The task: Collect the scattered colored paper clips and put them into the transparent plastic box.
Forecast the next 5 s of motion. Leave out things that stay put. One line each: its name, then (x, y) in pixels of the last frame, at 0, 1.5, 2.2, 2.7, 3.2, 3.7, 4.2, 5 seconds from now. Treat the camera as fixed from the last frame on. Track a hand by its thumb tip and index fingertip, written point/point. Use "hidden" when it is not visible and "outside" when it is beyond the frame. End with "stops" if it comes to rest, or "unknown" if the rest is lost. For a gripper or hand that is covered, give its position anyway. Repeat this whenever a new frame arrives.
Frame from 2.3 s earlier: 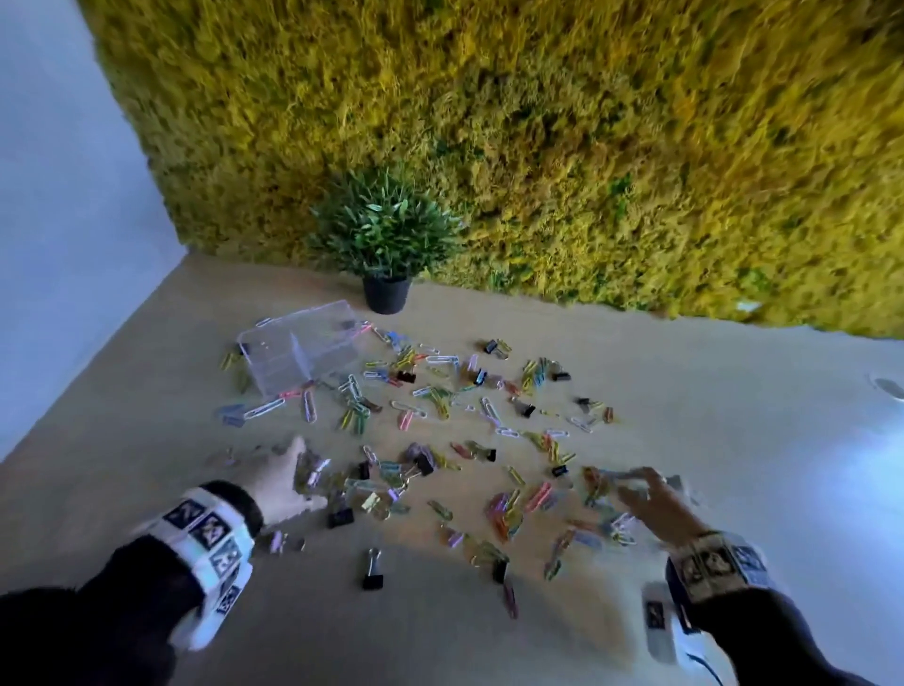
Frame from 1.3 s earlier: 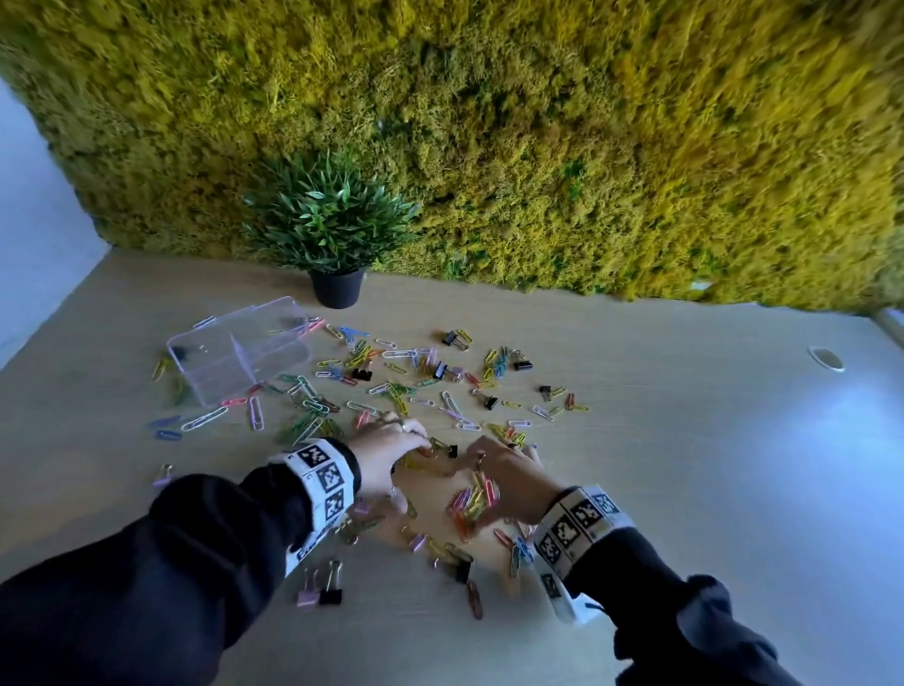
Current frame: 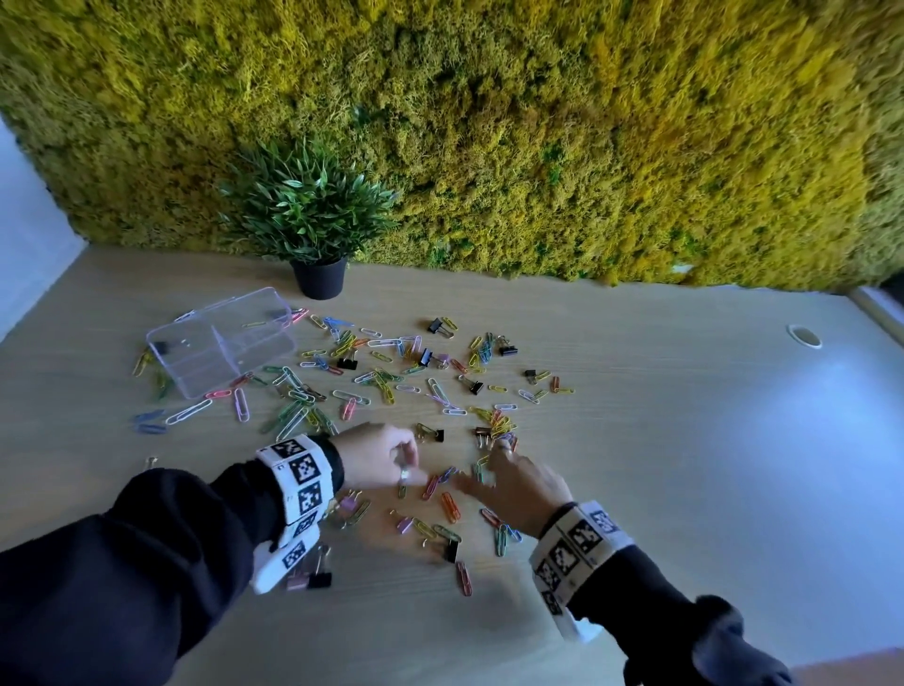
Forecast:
transparent plastic box: (222, 341) (222, 341) (222, 341) (213, 336) (33, 273) (74, 307) (177, 299) (150, 284)
small black binder clip: hidden hidden hidden hidden (163, 344) (195, 387) stops
bunch of colored paper clips: hidden hidden (247, 293) (173, 288) (91, 283) (126, 316) (211, 316) (218, 320)
left hand: (426, 471)/(412, 471) (212, 284)/(246, 290) (211, 294)/(224, 283) (234, 353)/(231, 306) (61, 286)/(15, 249) (96, 321)/(63, 286) (188, 322)/(172, 285) (163, 436)/(170, 408)
right hand: (452, 471)/(488, 459) (281, 268)/(306, 278) (249, 276)/(273, 275) (235, 297)/(239, 318) (159, 327)/(170, 309) (222, 431)/(214, 408) (278, 377)/(279, 349) (277, 434)/(283, 399)

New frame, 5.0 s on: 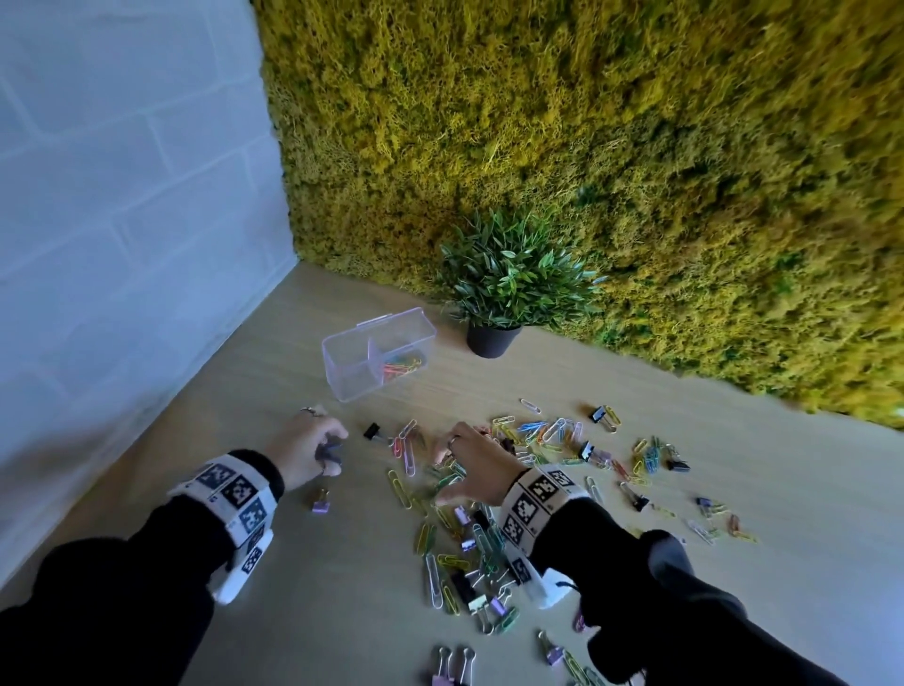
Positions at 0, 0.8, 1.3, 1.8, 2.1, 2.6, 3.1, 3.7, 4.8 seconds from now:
bunch of colored paper clips: (452, 470) (472, 452) (484, 440) (485, 424) (484, 431) (468, 372) (424, 330) hidden (410, 382)
bunch of colored paper clips: hidden hidden (405, 467) (406, 469) (407, 470) (377, 371) (353, 375) (378, 345) hidden
left hand: (335, 468)/(342, 439) (398, 448)/(403, 465) (384, 469)/(396, 474) (391, 472)/(402, 434) (411, 465)/(427, 474) (394, 363)/(387, 365) (368, 369)/(357, 372) (384, 327)/(405, 324) (399, 491)/(425, 441)
right hand: (433, 498)/(438, 457) (471, 457)/(466, 451) (483, 425)/(480, 430) (478, 387)/(497, 431) (473, 399)/(484, 418) (452, 355)/(456, 363) (429, 320)/(430, 314) (420, 370)/(424, 333) (465, 484)/(449, 462)

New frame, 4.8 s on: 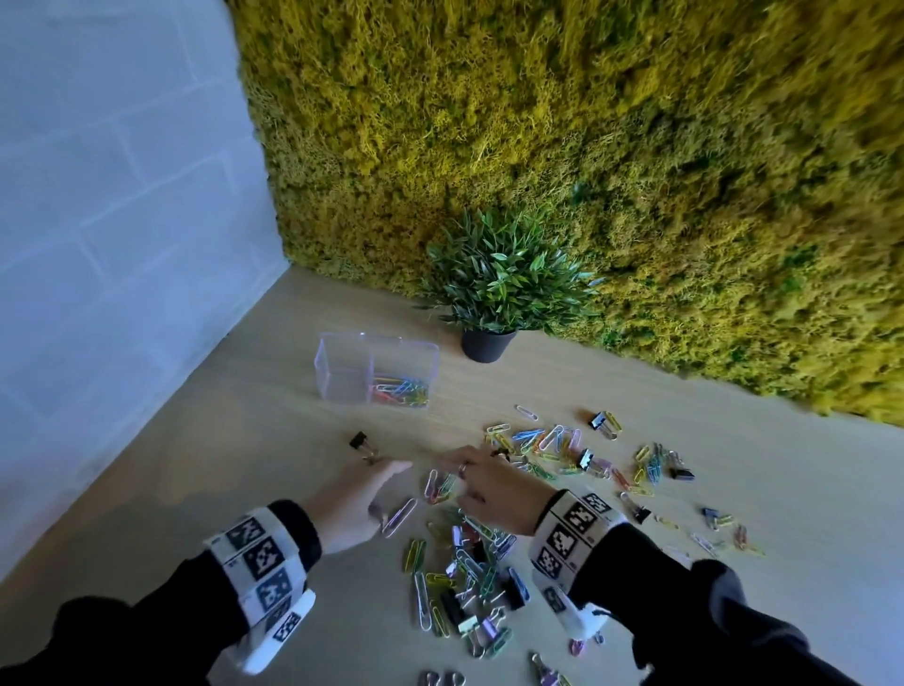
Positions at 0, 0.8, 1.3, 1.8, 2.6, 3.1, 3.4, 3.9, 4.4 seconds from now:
bunch of colored paper clips: (401, 515) (373, 500) (369, 479) (370, 499) (414, 598) (367, 446) (368, 344) (385, 370) hidden
bunch of colored paper clips: hidden hidden (413, 552) (419, 563) (520, 482) (477, 390) (418, 358) hidden hidden
left hand: (387, 506)/(415, 453) (390, 488)/(385, 495) (366, 481)/(389, 460) (359, 479)/(371, 484) (426, 614)/(436, 594) (399, 448)/(374, 453) (372, 339)/(369, 350) (373, 327)/(392, 362) (496, 421)/(518, 406)
right hand: (457, 497)/(442, 473) (450, 483)/(446, 491) (481, 472)/(473, 467) (417, 578)/(414, 554) (517, 459)/(514, 473) (461, 375)/(458, 378) (420, 335)/(417, 335) (460, 344)/(446, 347) (590, 407)/(591, 386)

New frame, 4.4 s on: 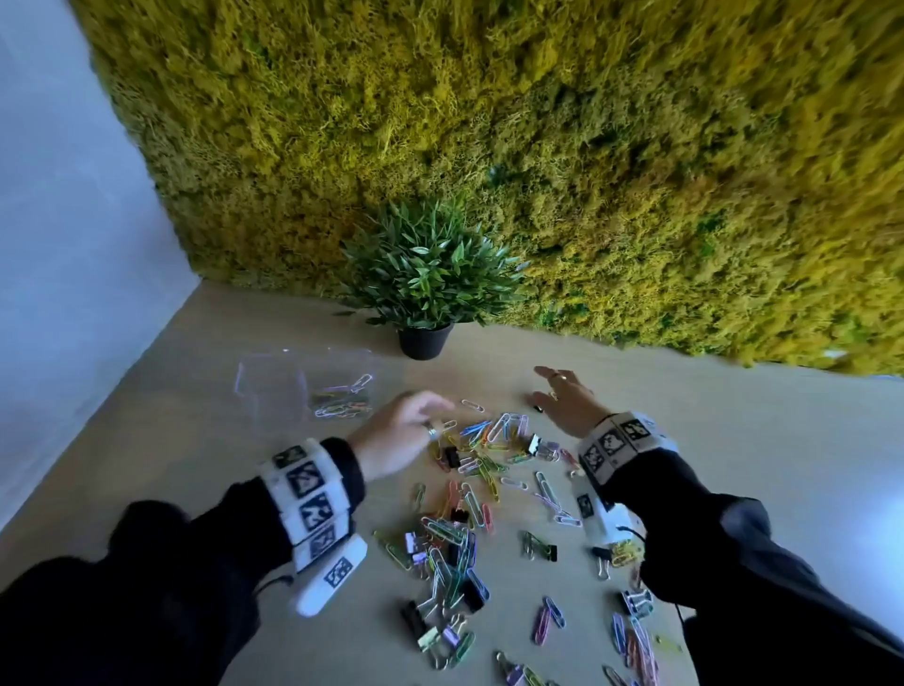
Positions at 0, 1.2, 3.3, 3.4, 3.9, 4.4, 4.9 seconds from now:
bunch of colored paper clips: hidden hidden (474, 498) (490, 506) (498, 496) hidden hidden
bunch of colored paper clips: hidden hidden hidden (446, 520) (427, 515) (400, 497) (382, 496)
left hand: (436, 423)/(458, 403) (454, 497)/(450, 473) (448, 499)/(451, 449) (458, 538)/(461, 481) (431, 516)/(437, 507) (414, 484)/(409, 509) (394, 457)/(391, 481)
right hand: (534, 392)/(534, 370) (474, 518)/(479, 493) (492, 501)/(471, 461) (481, 524)/(466, 476) (485, 522)/(481, 512) (498, 514)/(492, 506) (502, 487)/(503, 495)

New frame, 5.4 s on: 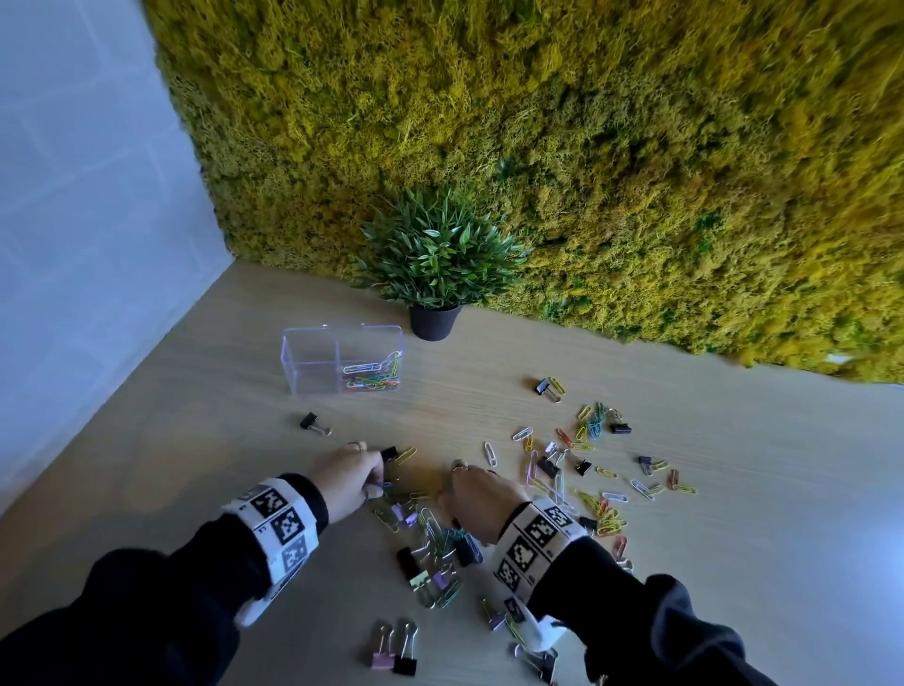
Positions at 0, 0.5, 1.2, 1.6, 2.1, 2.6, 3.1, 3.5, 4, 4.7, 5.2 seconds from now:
bunch of colored paper clips: hidden (464, 425) (398, 339) (381, 355) (382, 365) hidden hidden hidden hidden hidden hidden
bunch of colored paper clips: (366, 443) (346, 436) (329, 337) (350, 352) hidden hidden hidden hidden hidden hidden hidden
bunch of colored paper clips: hidden hidden hidden hidden hidden hidden (459, 510) (444, 513) hidden hidden (441, 521)
left hand: (382, 481)/(377, 474) (375, 429)/(363, 422) (331, 324)/(364, 330) (319, 296)/(351, 320) (398, 521)/(390, 482) (383, 497)/(381, 502) (377, 508)/(384, 495) (373, 487)/(385, 489) (426, 494)/(435, 488) (361, 435)/(346, 445) (371, 450)/(373, 463)
right hand: (446, 488)/(456, 479) (452, 412)/(462, 427) (390, 322)/(395, 322) (398, 321)/(381, 320) (446, 477)/(416, 443) (438, 484)/(434, 483) (447, 486)/(445, 466) (434, 535)/(433, 502) (471, 504)/(464, 503) (448, 481)/(458, 500) (436, 541)/(430, 516)

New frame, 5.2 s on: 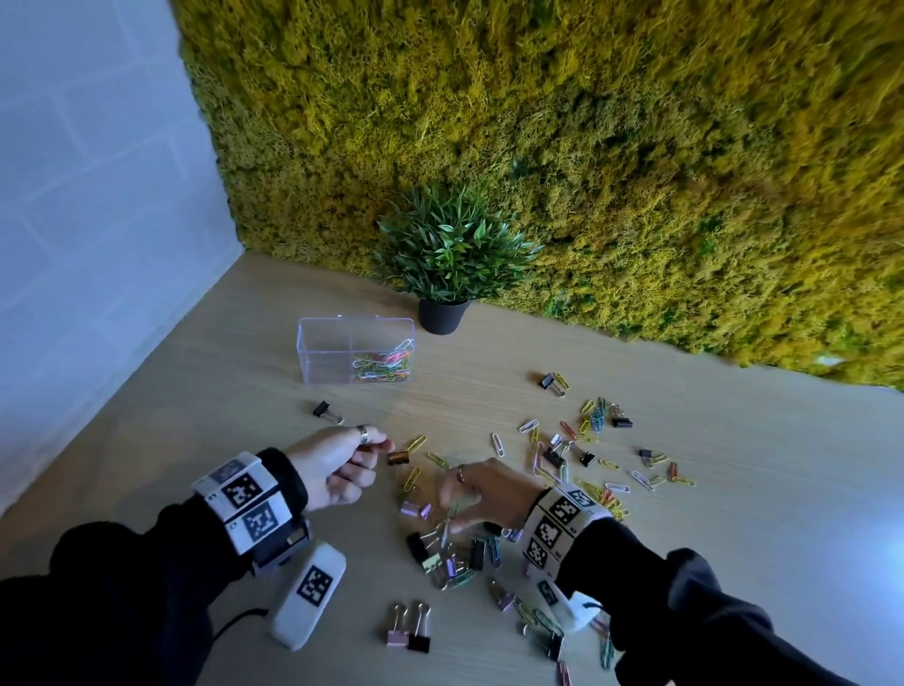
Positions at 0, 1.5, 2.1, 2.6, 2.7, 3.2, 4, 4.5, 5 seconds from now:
left hand: (386, 436)/(388, 448) (373, 377)/(388, 377) (396, 456)/(401, 444) (393, 445)/(409, 440) (398, 430)/(411, 435) (397, 460)/(395, 464) (416, 422)/(406, 422) (473, 549)/(458, 555) (462, 560)/(453, 539)
right hand: (447, 525)/(441, 501) (431, 409)/(424, 397) (438, 478)/(427, 452) (449, 469)/(446, 461) (447, 463)/(442, 462) (418, 474)/(416, 469) (505, 462)/(521, 487) (482, 555)/(497, 523) (488, 542)/(486, 527)

